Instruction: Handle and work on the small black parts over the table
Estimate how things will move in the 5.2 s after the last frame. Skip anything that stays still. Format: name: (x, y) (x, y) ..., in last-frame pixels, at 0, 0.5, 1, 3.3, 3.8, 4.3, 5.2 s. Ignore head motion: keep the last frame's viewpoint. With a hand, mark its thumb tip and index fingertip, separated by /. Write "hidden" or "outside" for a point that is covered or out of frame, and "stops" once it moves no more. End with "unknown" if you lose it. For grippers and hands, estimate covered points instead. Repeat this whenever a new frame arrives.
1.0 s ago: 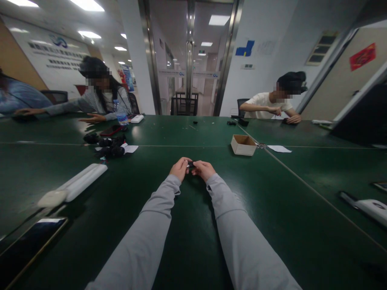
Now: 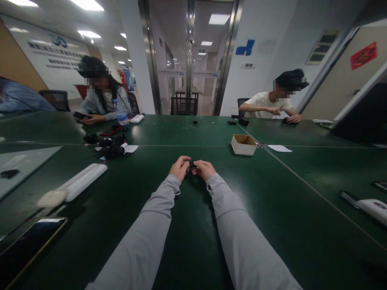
small black part with a shiny metal piece: (192, 164) (191, 165) (192, 164) (186, 171) (191, 166) stops
right hand: (192, 162)/(194, 164) (192, 162)/(194, 164) (194, 161)/(195, 163) (181, 177)/(183, 170) (186, 171)/(188, 168) (190, 166)/(189, 162) (190, 168)/(191, 163)

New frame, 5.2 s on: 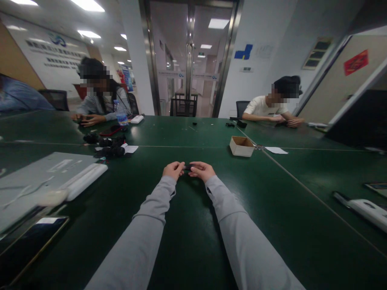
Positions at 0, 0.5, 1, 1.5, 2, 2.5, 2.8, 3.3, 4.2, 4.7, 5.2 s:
left hand: (185, 163)/(184, 169) (187, 166)/(187, 163) (188, 166)/(186, 164) (186, 161)/(184, 167) (183, 160)/(182, 166) (186, 162)/(185, 160) (185, 163)/(184, 162) (186, 164)/(185, 160) stops

